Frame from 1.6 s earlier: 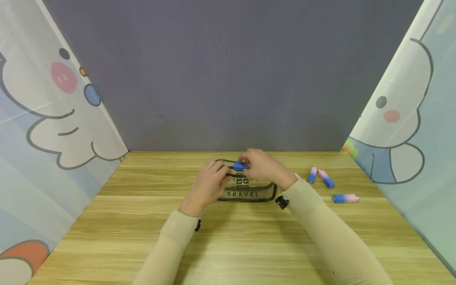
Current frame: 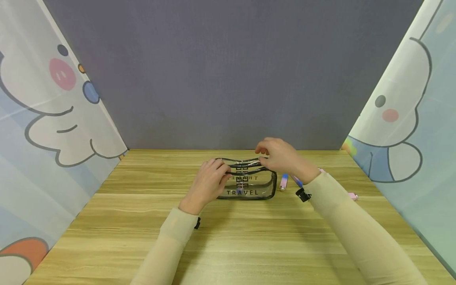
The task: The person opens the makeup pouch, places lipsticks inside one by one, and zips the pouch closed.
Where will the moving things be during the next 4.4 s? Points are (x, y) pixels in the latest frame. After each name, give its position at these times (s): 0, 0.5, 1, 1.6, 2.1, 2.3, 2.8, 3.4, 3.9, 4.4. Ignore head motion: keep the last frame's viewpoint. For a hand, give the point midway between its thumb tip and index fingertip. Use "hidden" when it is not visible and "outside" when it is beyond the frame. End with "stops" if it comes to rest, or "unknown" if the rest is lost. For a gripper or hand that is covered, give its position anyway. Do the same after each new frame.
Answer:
right hand: (258, 158) (270, 154) (282, 156) (284, 167) (285, 177) (286, 181) (286, 183) (285, 184) (281, 183) (278, 181)

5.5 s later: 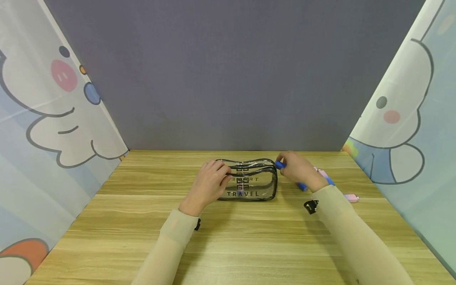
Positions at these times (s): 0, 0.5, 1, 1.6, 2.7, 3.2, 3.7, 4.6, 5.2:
pink and blue lipstick: (281, 166) (278, 159) (275, 154) (268, 150) (254, 152) (247, 156) (245, 162) (243, 166) (240, 187)
right hand: (281, 167) (281, 159) (277, 154) (269, 150) (252, 154) (247, 158) (244, 163) (241, 167) (241, 166)

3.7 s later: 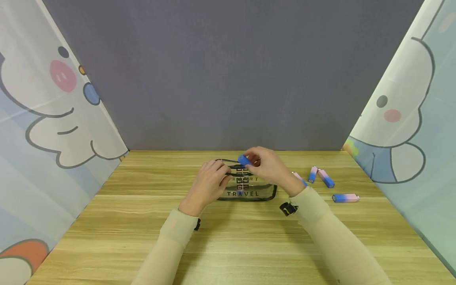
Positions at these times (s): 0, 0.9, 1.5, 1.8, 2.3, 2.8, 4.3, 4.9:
pink and blue lipstick: (245, 162) (243, 166) (240, 187) stops
right hand: (244, 162) (241, 167) (241, 166) (243, 164) (256, 160) (272, 155) (295, 168) (298, 178)

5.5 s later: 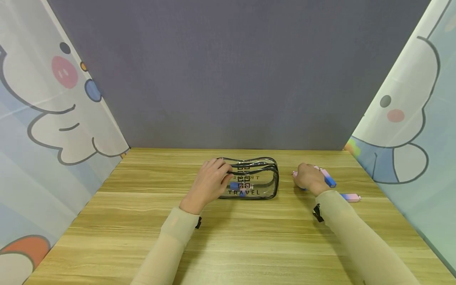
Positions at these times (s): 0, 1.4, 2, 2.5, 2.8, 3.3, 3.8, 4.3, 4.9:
pink and blue lipstick: (299, 178) (292, 178) (287, 170) (286, 163) (285, 162) (280, 158) (271, 153) (265, 151) (256, 154)
right hand: (299, 179) (289, 177) (289, 173) (288, 167) (286, 165) (279, 160) (271, 155) (264, 153) (256, 156)

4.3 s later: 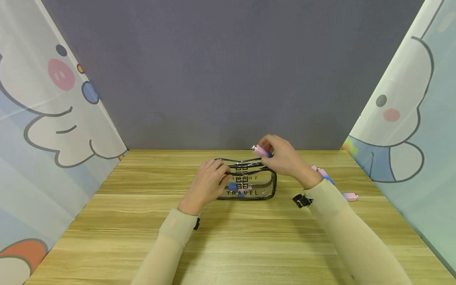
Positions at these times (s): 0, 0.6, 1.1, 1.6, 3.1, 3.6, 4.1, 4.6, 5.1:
pink and blue lipstick: (262, 151) (254, 154) (250, 158) (249, 162) (240, 181) stops
right hand: (262, 154) (253, 156) (248, 160) (248, 164) (251, 164) (260, 161) (273, 158) (283, 162) (292, 161)

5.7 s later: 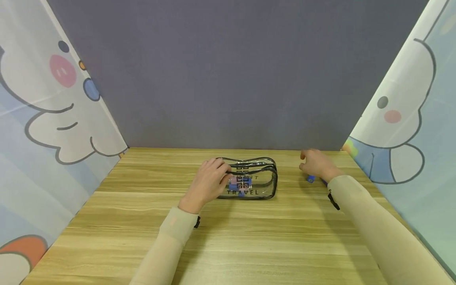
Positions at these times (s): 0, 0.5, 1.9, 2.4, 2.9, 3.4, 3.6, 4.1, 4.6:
pink and blue lipstick: (326, 177) (326, 177) (323, 175) (322, 177) (319, 176) (314, 175) (311, 173) (302, 171) (295, 170)
right hand: (304, 163) (316, 168) (326, 177) (323, 177) (321, 177) (315, 175) (313, 176) (305, 174) (298, 173)

